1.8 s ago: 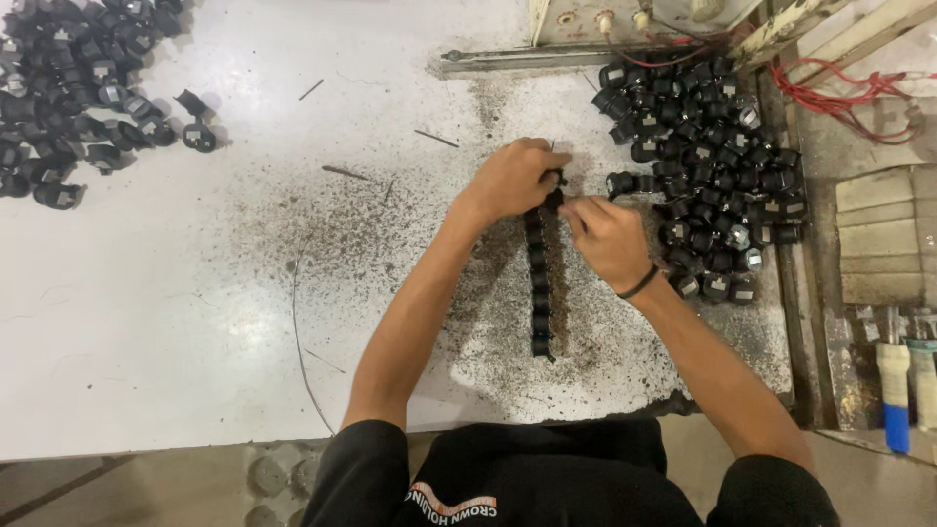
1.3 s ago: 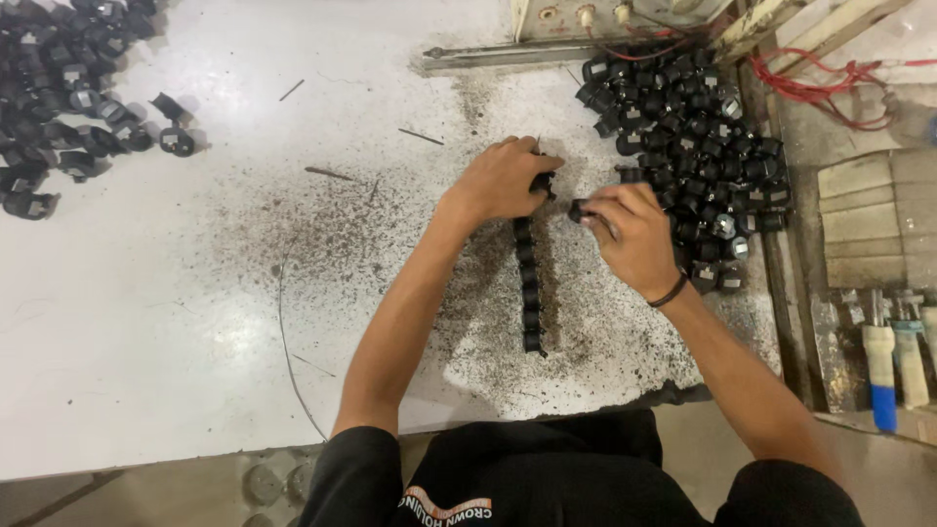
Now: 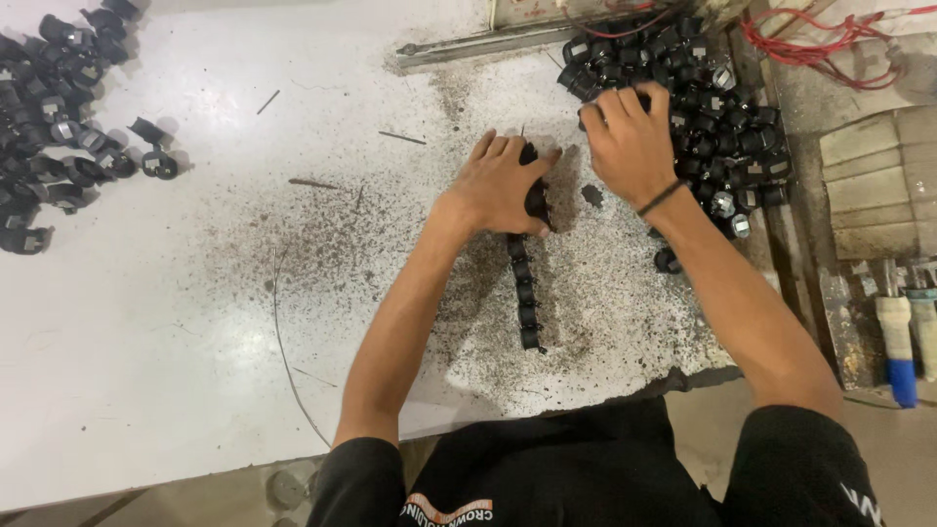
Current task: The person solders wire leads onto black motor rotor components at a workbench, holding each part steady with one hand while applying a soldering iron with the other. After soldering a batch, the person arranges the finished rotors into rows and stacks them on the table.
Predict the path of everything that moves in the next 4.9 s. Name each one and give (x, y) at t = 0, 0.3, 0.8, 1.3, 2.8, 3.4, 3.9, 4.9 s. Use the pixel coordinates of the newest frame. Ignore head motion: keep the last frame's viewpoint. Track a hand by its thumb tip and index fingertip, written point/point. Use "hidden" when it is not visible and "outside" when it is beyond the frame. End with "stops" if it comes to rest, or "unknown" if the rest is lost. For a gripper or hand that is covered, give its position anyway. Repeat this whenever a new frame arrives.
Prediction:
black rotor part: (536, 192) (545, 209) stops
black rotor part: (539, 211) (541, 210) (551, 231) stops
black rotor part: hidden hidden (592, 202) (546, 265) hidden (558, 266) (560, 280) (560, 280)
black rotor part: hidden hidden hidden hidden (560, 285) hidden hidden (562, 305)
left hand: (542, 234)/(556, 151) (541, 236)/(555, 154) (546, 258)/(562, 148) (546, 260)/(564, 151) (539, 274)/(546, 267) (543, 301)/(552, 292) (542, 298)/(547, 295) (549, 343)/(553, 331)
right hand: (599, 135)/(593, 115) (559, 266)/(569, 255) (598, 211)/(601, 211) (641, 201)/(640, 180) (586, 262)/(601, 252) (633, 229)/(627, 213) (565, 314)/(578, 301) (643, 286)/(660, 267)

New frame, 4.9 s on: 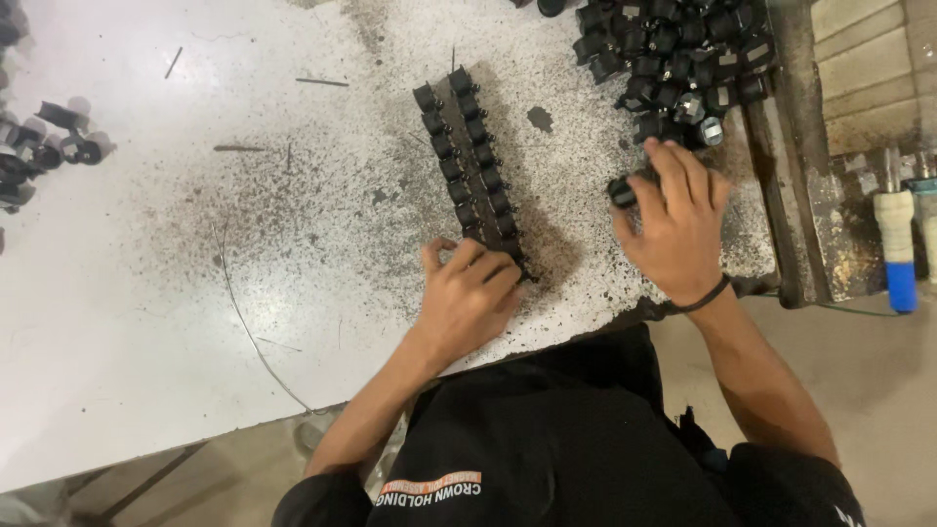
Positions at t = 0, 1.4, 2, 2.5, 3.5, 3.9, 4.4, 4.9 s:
black rotor part: (624, 192) (506, 55) (509, 65) (500, 68) (496, 61) stops
black rotor part: hidden (551, 81) (526, 87) (505, 92) stops
black rotor part: hidden hidden hidden (549, 106) (514, 109) stops
black rotor part: hidden hidden hidden hidden (534, 177) (528, 164) (521, 139) (519, 135)
left hand: (514, 282)/(515, 270) (506, 61)/(521, 42) (519, 82)/(532, 50) (509, 85)/(525, 41) (518, 127)/(530, 68) (515, 115)/(525, 52) (523, 130)/(533, 56) (524, 150)/(528, 60)
right hand: (614, 209)/(630, 186) (571, 99)/(566, 83) (550, 46)/(539, 16) (575, 120)/(570, 100) (560, 185)/(544, 121) (560, 181)/(543, 158) (576, 118)/(579, 96) (542, 151)/(563, 155)

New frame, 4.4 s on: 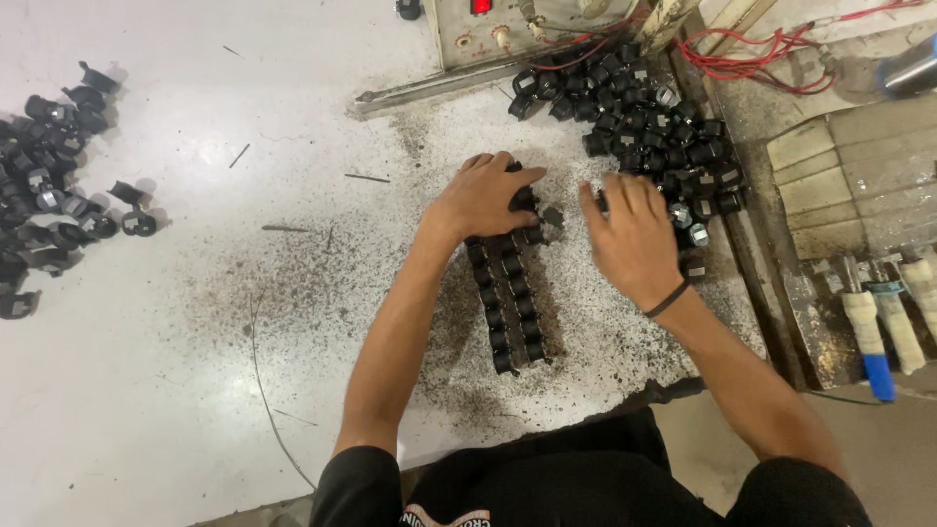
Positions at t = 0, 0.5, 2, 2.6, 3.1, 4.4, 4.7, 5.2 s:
black rotor part: hidden hidden (584, 242) (554, 297) hidden (557, 310) stops
black rotor part: hidden hidden hidden (618, 258) (578, 323) (555, 318) (563, 337) (563, 337)
black rotor part: hidden hidden hidden hidden hidden (641, 277) (561, 217) (535, 161)
left hand: (534, 227)/(544, 169) (534, 244)/(538, 172) (540, 282)/(540, 270) (540, 281)/(541, 274) (546, 306)/(552, 295) (562, 361)/(568, 343) (554, 302)/(555, 293) (513, 169)/(519, 157)
right hand: (582, 220)/(583, 203) (551, 246)/(569, 250) (589, 248)/(586, 231) (600, 265)/(612, 248) (590, 331)/(584, 313) (643, 291)/(645, 281) (567, 219)/(575, 211) (570, 123)/(560, 108)

